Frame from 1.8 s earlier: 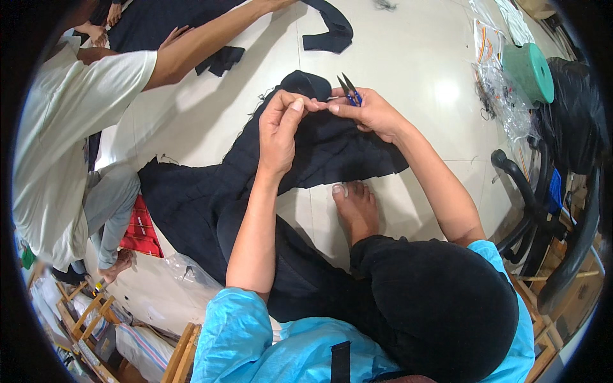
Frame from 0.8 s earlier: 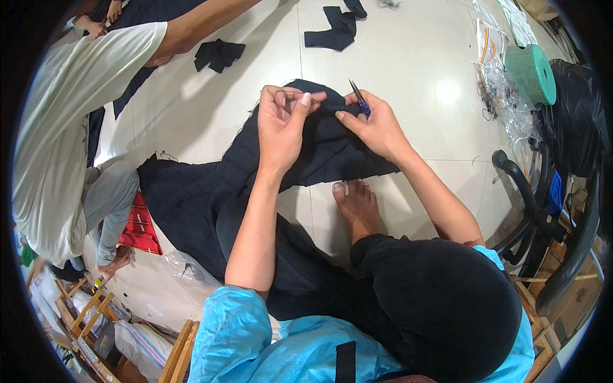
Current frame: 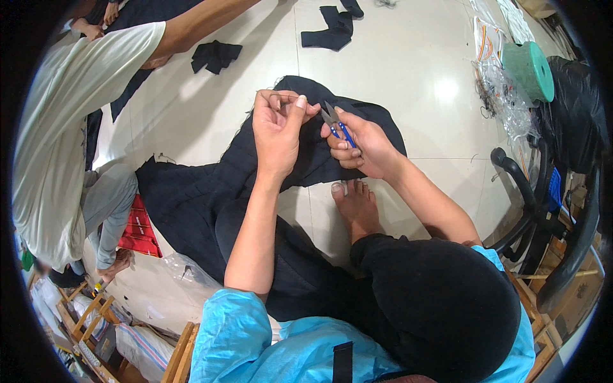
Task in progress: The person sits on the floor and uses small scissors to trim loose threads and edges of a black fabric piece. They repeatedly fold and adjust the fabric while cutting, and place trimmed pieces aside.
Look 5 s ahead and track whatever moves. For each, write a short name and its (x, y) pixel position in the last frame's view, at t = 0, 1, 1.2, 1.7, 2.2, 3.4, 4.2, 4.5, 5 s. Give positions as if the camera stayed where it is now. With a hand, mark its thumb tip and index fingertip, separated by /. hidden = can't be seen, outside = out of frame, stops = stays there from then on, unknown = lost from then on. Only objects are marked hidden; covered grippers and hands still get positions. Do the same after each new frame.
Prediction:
blue-handled thread snips: (338, 126) (316, 70) (302, 77) (326, 68) (339, 68) (330, 119) (320, 120) stops
large black fabric piece: (306, 157) (303, 149) (301, 146) (303, 157) stops
left hand: (301, 98)/(283, 104) (281, 97)/(276, 108) (270, 93)/(267, 103) (309, 106)/(292, 91) (299, 101)/(296, 97) (290, 95)/(293, 101) (295, 99)/(293, 104) (296, 101)/(294, 104) (300, 104)/(298, 106)
right hand: (340, 109)/(327, 134) (302, 90)/(293, 59) (296, 94)/(286, 80) (307, 93)/(304, 80) (311, 96)/(317, 79) (333, 99)/(312, 126) (324, 104)/(312, 129) (325, 101)/(314, 126) (324, 103)/(316, 125)

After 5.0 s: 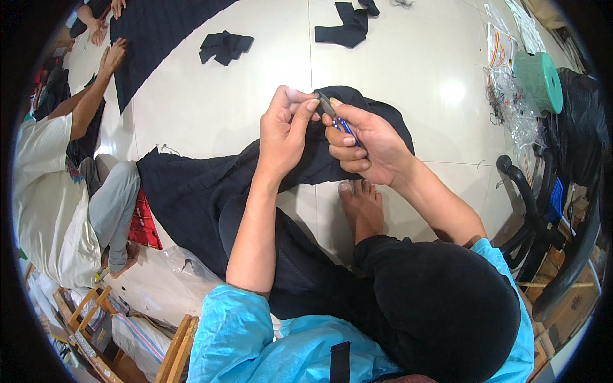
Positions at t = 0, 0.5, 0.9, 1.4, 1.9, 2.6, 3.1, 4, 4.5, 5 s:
blue-handled thread snips: (336, 119) (337, 121) (339, 123) (340, 123) (368, 74) (310, 80) (319, 74) (336, 71) (347, 112) (336, 108)
large black fabric piece: (310, 159) (311, 159) (311, 160) (311, 160) (311, 158) (304, 156) (300, 154) (295, 153) stops
left hand: (313, 101)/(311, 103) (314, 102)/(311, 104) (316, 102)/(314, 103) (316, 104)/(314, 104) (304, 96)/(310, 100) (260, 89)/(268, 89) (296, 103)/(289, 87) (265, 83)/(276, 87) (267, 84)/(275, 95) (256, 83)/(270, 92)
right hand: (338, 102)/(330, 124) (338, 104)/(330, 125) (338, 105)/(334, 127) (337, 106)/(334, 128) (354, 86)/(345, 84) (308, 109)/(296, 85) (303, 91)/(301, 88) (320, 78)/(315, 67) (350, 95)/(334, 115) (337, 90)/(324, 112)

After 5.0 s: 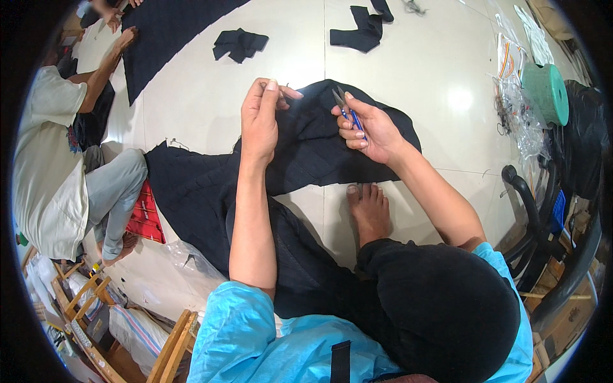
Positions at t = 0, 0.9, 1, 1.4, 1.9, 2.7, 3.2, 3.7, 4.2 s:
blue-handled thread snips: (349, 111) (331, 123) (331, 122) (335, 116) (335, 114) (324, 81) (332, 78) (330, 112) (323, 114)
left hand: (272, 82)/(285, 92) (267, 83)/(278, 96) (269, 83)/(279, 98) (270, 84)/(280, 99) (269, 83)/(280, 94) (287, 89)/(286, 83) (301, 96)/(299, 98) (291, 90)/(292, 93) (297, 95)/(294, 97)
right hand: (350, 94)/(337, 114) (328, 105)/(321, 124) (327, 103)/(320, 122) (334, 97)/(325, 114) (334, 97)/(325, 115) (313, 101)/(313, 94) (319, 102)/(321, 94) (329, 89)/(315, 116) (320, 95)/(311, 118)

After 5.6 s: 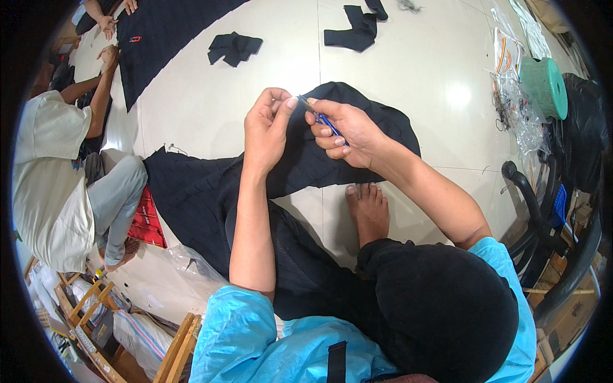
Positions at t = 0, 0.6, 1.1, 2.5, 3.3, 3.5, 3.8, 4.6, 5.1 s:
right hand: (313, 103)/(313, 122) (316, 103)/(316, 122) (320, 103)/(316, 124) (327, 105)/(320, 131) (320, 107)/(322, 130) (318, 108)/(323, 130) (321, 105)/(323, 128) stops

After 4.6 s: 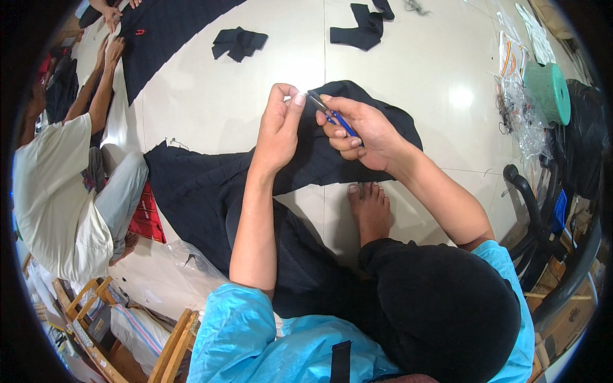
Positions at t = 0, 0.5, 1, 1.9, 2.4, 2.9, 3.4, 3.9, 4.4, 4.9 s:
blue-handled thread snips: (331, 115) (334, 119) (335, 116) (334, 116) (338, 113) (340, 91) (350, 82) (344, 73) (307, 111) (302, 111)
large black fabric piece: (310, 158) (311, 161) (311, 161) (311, 160) (313, 160) (314, 155) (307, 153) (294, 154) (288, 158) (288, 158)
left hand: (300, 97)/(301, 100) (306, 99)/(306, 103) (305, 99)/(304, 102) (305, 101)/(305, 105) (306, 101)/(305, 106) (307, 97)/(304, 99) (296, 111)/(293, 102) (278, 102)/(277, 103) (273, 95)/(273, 97) (274, 97)/(274, 101)
right hand: (329, 99)/(323, 122) (329, 103)/(327, 125) (332, 102)/(327, 123) (331, 102)/(328, 124) (337, 99)/(331, 122) (322, 105)/(321, 94) (328, 96)/(332, 89) (321, 85)/(328, 79) (303, 91)/(293, 124) (297, 96)/(295, 119)

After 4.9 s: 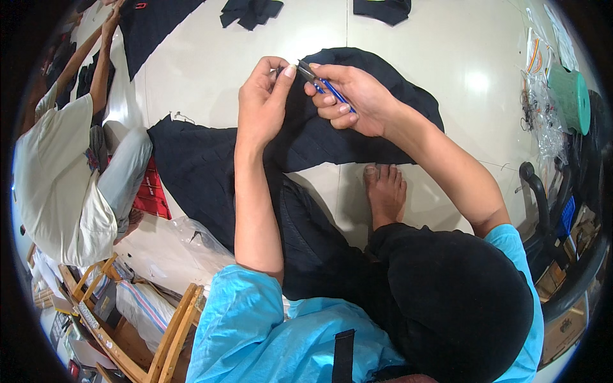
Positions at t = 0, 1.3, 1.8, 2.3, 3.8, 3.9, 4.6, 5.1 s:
blue-handled thread snips: (323, 84) (329, 61) (344, 36) (357, 66) (341, 80) (337, 78) (330, 64) (424, 85)
large black fabric piece: (305, 134) (310, 128) (306, 125) (303, 127) (308, 129) (307, 130) (305, 125) (319, 116)
left hand: (291, 67)/(290, 72) (296, 67)/(294, 68) (284, 61)/(282, 60) (281, 61)/(285, 58) (278, 59)/(279, 63) (277, 60)/(276, 63) (278, 68)/(268, 70) (223, 53)/(226, 53)
right hand: (317, 68)/(314, 93) (314, 77)/(305, 58) (324, 37)/(326, 37) (357, 59)/(344, 75) (338, 84)/(344, 75) (333, 84)/(338, 74) (324, 70)/(328, 58) (417, 90)/(411, 94)

